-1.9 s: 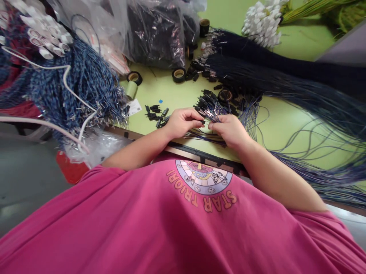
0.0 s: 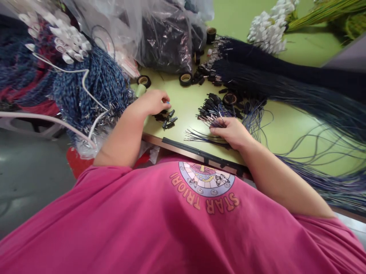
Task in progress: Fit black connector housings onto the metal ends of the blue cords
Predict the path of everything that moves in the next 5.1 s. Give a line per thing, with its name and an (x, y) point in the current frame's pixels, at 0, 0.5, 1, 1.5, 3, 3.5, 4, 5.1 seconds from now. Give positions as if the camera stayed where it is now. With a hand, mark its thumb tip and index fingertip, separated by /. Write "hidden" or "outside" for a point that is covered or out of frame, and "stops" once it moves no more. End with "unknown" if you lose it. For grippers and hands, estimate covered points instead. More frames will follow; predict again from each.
bunch of blue cords with metal ends: (217, 123) (223, 116) (225, 113) (221, 115) (229, 118) (227, 118) (221, 122) (218, 127)
black connector housing: (168, 103) (199, 115) (207, 119) (208, 121) (205, 118) (205, 118) (207, 122) (206, 114)
left hand: (170, 109)/(169, 104) (198, 119)/(199, 115) (205, 124)/(209, 118) (205, 125)/(210, 122) (203, 120)/(206, 117) (203, 120)/(205, 117) (207, 125)/(209, 122) (203, 115)/(207, 113)
right hand: (210, 130)/(212, 131) (215, 125)/(219, 126) (217, 122)/(222, 124) (216, 125)/(218, 128) (216, 123)/(215, 124) (217, 124)/(216, 124) (212, 127)/(211, 129) (216, 126)/(210, 122)

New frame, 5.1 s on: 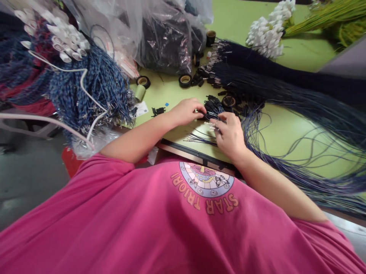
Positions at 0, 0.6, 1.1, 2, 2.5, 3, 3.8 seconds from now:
bunch of blue cords with metal ends: (217, 129) (210, 129) (217, 123) (221, 117) stops
black connector housing: hidden hidden (168, 100) (204, 119) (204, 119) (207, 123) (204, 119)
left hand: (202, 117)/(205, 115) (163, 103)/(165, 100) (172, 104)/(173, 105) (202, 119)/(202, 116) (203, 119)/(201, 116) (206, 123)/(205, 120) (202, 118)/(202, 116)
right hand: (215, 128)/(209, 124) (208, 133)/(206, 133) (209, 127)/(208, 129) (214, 123)/(216, 127) (214, 123)/(216, 127) (212, 124)/(214, 126) (213, 124)/(212, 125)

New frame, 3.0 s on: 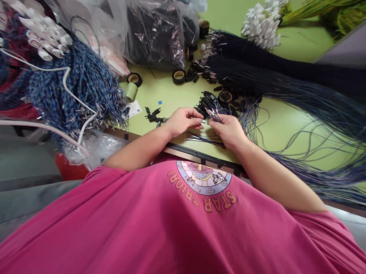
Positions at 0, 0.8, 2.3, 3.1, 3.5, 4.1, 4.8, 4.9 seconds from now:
bunch of blue cords with metal ends: (216, 116) (218, 116) (200, 136) (212, 120) (217, 115) (214, 116) (218, 111) (219, 110)
black connector housing: (204, 121) (201, 117) (199, 109) hidden hidden hidden hidden hidden
left hand: (202, 121)/(202, 118) (198, 116)/(198, 114) (197, 111)/(200, 109) (176, 105)/(176, 109) (201, 119)/(201, 116) (203, 123)/(202, 119) (200, 120)/(200, 117) (199, 119)/(199, 116)
right hand: (209, 122)/(211, 124) (210, 122)/(209, 123) (206, 136)/(202, 136) (207, 128)/(207, 130) (211, 122)/(215, 127) (210, 123)/(215, 128) (211, 118)/(212, 121) (213, 118)/(214, 121)

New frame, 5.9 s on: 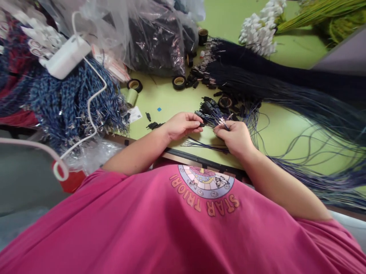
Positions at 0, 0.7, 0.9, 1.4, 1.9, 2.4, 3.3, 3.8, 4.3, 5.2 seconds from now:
bunch of blue cords with metal ends: (222, 123) (217, 125) (217, 126) (201, 144) (210, 132) (216, 127) (220, 126) (216, 127) (217, 127) (219, 125)
black connector housing: (202, 125) (205, 128) (205, 128) (197, 116) hidden hidden hidden hidden hidden hidden
black connector housing: hidden hidden hidden hidden (156, 109) (200, 124) (199, 125) (199, 130) (201, 129) (201, 125)
left hand: (200, 125)/(201, 122) (205, 128)/(205, 126) (206, 130)/(205, 127) (194, 117)/(196, 114) (160, 115)/(163, 107) (197, 124)/(197, 120) (198, 127)/(198, 124) (199, 132)/(199, 128) (201, 132)/(201, 128) (199, 126)/(199, 123)
right hand: (215, 130)/(215, 134) (211, 131)/(214, 136) (210, 131)/(212, 136) (206, 143)/(202, 142) (205, 138)/(203, 138) (208, 131)/(205, 131) (210, 129)/(208, 130) (207, 130)/(206, 132) (209, 132)/(208, 134) (213, 130)/(214, 134)

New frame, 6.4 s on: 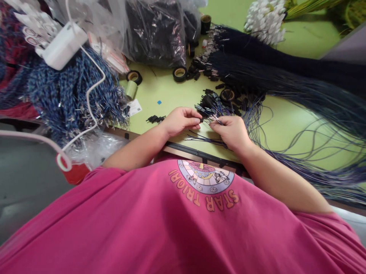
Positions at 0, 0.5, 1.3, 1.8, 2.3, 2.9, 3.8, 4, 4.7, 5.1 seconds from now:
bunch of blue cords with metal ends: (216, 119) (217, 119) (205, 134) (203, 134) (210, 125) (219, 117) (215, 118) (214, 120) (218, 116) (221, 119)
black connector housing: (201, 120) (201, 119) (204, 110) hidden hidden hidden hidden hidden hidden hidden
black connector housing: hidden hidden hidden hidden (172, 105) (199, 119) (203, 123) (204, 125) (202, 118) (203, 121)
left hand: (202, 122)/(201, 119) (200, 121)/(200, 118) (202, 115)/(205, 114) (134, 107)/(131, 103) (173, 113)/(176, 106) (201, 125)/(200, 117) (202, 126)/(204, 121) (204, 129)/(206, 124) (200, 119)/(202, 117) (201, 122)/(203, 118)
right hand: (210, 124)/(212, 130) (211, 124)/(212, 130) (208, 132)/(204, 131) (206, 136)/(204, 137) (206, 132)/(205, 134) (212, 124)/(213, 127) (210, 125)/(211, 129) (208, 127)/(210, 131) (213, 124)/(214, 126) (212, 127)/(212, 129)

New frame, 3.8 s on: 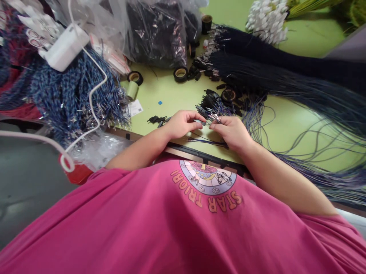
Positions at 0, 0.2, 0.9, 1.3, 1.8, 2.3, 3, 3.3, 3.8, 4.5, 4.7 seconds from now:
bunch of blue cords with metal ends: (216, 119) (215, 121) (219, 117) (222, 120) (220, 120) (223, 115) (216, 121) (222, 119) (202, 137) (203, 135) (207, 132)
black connector housing: (204, 123) (204, 126) (203, 119) (203, 121) (204, 120) (204, 121) (207, 123) (207, 116) hidden hidden hidden
handful of black connector housings: (159, 120) (159, 120) (159, 120) (159, 120) (159, 120) (159, 120) (159, 120) (159, 120) (159, 120) (167, 119) (163, 115)
left hand: (203, 126)/(205, 121) (205, 129)/(206, 125) (201, 120)/(203, 117) (202, 123)/(204, 119) (202, 123)/(204, 118) (204, 124)/(205, 118) (207, 127)/(210, 122) (204, 118)/(207, 116) (173, 108)/(174, 96) (172, 120)/(174, 115) (170, 109)/(173, 102)
right hand: (211, 126)/(212, 130) (209, 127)/(211, 132) (213, 125)/(215, 126) (213, 128)/(213, 129) (213, 126)/(212, 130) (216, 124)/(214, 127) (209, 125)/(210, 132) (213, 123)/(210, 125) (206, 137)/(206, 141) (205, 138)/(205, 140) (205, 135)/(205, 136)

